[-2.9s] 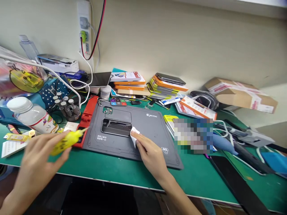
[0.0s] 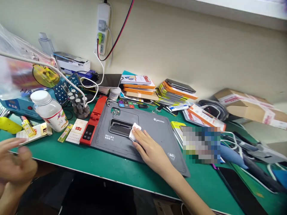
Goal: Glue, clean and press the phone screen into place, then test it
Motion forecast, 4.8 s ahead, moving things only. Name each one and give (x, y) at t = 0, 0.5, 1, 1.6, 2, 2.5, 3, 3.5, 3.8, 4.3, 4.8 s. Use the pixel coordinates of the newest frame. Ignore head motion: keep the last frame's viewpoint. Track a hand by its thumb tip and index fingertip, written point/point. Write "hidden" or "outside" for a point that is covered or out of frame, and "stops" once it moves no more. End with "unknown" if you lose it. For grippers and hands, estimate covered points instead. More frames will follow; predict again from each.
white cleaning wipe: (135, 131) (131, 128) (130, 124) (130, 129) (123, 128) (117, 122) (111, 125) (112, 129) (116, 127) (133, 131) (135, 126)
right hand: (133, 143)/(129, 129) (131, 142)/(127, 129) (129, 140)/(126, 125) (129, 142)/(125, 127) (122, 142)/(118, 126) (115, 139)/(115, 123) (107, 143)/(107, 124) (107, 144)/(108, 126) (112, 144)/(112, 126) (132, 143)/(127, 129) (133, 141)/(132, 126)

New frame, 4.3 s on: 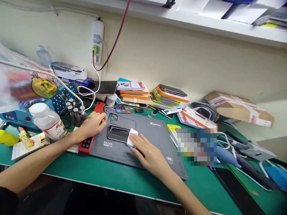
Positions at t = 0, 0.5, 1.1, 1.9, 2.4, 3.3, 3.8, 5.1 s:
white cleaning wipe: (132, 137) (133, 132) (136, 141) (135, 140) (132, 135) (125, 136) (122, 136) (114, 131)
right hand: (131, 149)/(126, 135) (132, 147)/(131, 132) (135, 154)/(132, 137) (136, 153)/(132, 137) (134, 148)/(128, 135) (122, 149)/(120, 132) (120, 150)/(117, 132) (109, 148)/(112, 130)

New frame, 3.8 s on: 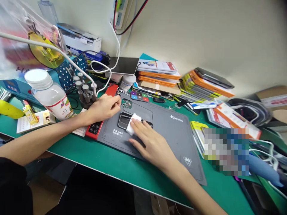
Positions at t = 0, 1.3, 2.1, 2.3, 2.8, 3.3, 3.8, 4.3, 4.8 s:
white cleaning wipe: (133, 123) (125, 116) (151, 126) (150, 125) (151, 127) (160, 125) (168, 122) (176, 119) (176, 115)
clear black-rimmed screen glass: (138, 110) (138, 110) (138, 110) (138, 110) (138, 110) (138, 110) (140, 104) (146, 101) (144, 103)
left hand: (116, 105)/(116, 108) (116, 101)/(115, 105) (115, 102)/(114, 105) (116, 101)/(114, 105) (117, 100)/(115, 103) (124, 100)/(129, 92) (125, 106)/(136, 91) (131, 102)/(141, 88) (131, 105)/(136, 92)
right hand: (130, 138)/(129, 118) (118, 134)/(123, 114) (147, 139)/(146, 123) (145, 142)/(147, 124) (159, 134)/(148, 129) (178, 112)/(169, 102) (165, 113)/(157, 104) (182, 110)/(176, 109) (177, 112)/(174, 113)

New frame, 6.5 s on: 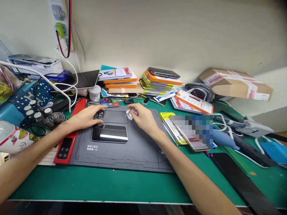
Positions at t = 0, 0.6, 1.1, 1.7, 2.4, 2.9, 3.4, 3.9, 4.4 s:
white cleaning wipe: (129, 114) (127, 110) hidden hidden hidden hidden hidden hidden (117, 109)
clear black-rimmed screen glass: (113, 116) (114, 117) (109, 120) (108, 122) (109, 120) (109, 120) (111, 119) (107, 122) (113, 119)
right hand: (131, 111)/(128, 109) (129, 109)/(127, 108) (111, 116)/(107, 117) (109, 118)/(105, 120) (113, 115)/(110, 117) (113, 117)/(110, 119) (110, 110)/(109, 110) (106, 116)/(103, 117) (119, 109)/(120, 108)

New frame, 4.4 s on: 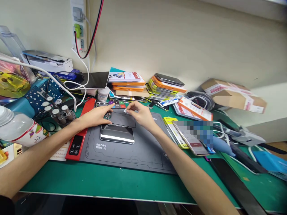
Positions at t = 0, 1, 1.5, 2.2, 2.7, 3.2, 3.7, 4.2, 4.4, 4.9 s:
white cleaning wipe: (126, 110) (140, 115) (144, 114) (129, 114) (120, 111) (152, 124) stops
clear black-rimmed screen glass: (121, 119) (121, 118) (124, 117) (121, 118) (119, 117) (125, 115) (130, 118) (126, 127) stops
left hand: (111, 123)/(115, 104) (111, 121)/(116, 105) (112, 120)/(117, 102) (112, 122)/(115, 104) (111, 121)/(115, 105) (111, 118)/(121, 107) (109, 125)/(121, 122) (105, 129)/(118, 137) (103, 132)/(115, 134) (112, 137)/(111, 113)
right hand: (127, 110)/(128, 109) (142, 114)/(143, 114) (145, 115)/(144, 115) (132, 114)/(131, 115) (126, 110)/(123, 110) (153, 113)/(147, 111) (163, 114)/(139, 116) (151, 123)/(137, 121) (153, 131)/(137, 121) (140, 137)/(137, 121)

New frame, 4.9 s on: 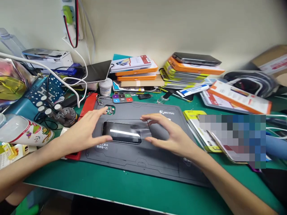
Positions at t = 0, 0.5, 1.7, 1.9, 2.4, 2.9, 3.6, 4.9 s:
clear black-rimmed screen glass: (128, 128) (124, 131) (123, 132) (123, 133) (123, 131) (124, 132) stops
left hand: (110, 137)/(109, 110) (108, 143)/(110, 116) (107, 141)/(110, 119) (107, 140)/(109, 120) (107, 140)/(109, 118) (105, 140)/(111, 117) (105, 140)/(108, 111) (106, 142)/(108, 113)
right hand: (145, 137)/(142, 118) (140, 142)/(136, 122) (138, 142)/(135, 122) (138, 142)/(135, 122) (139, 142)/(136, 121) (140, 142)/(136, 121) (139, 143)/(135, 123) (139, 143)/(135, 125)

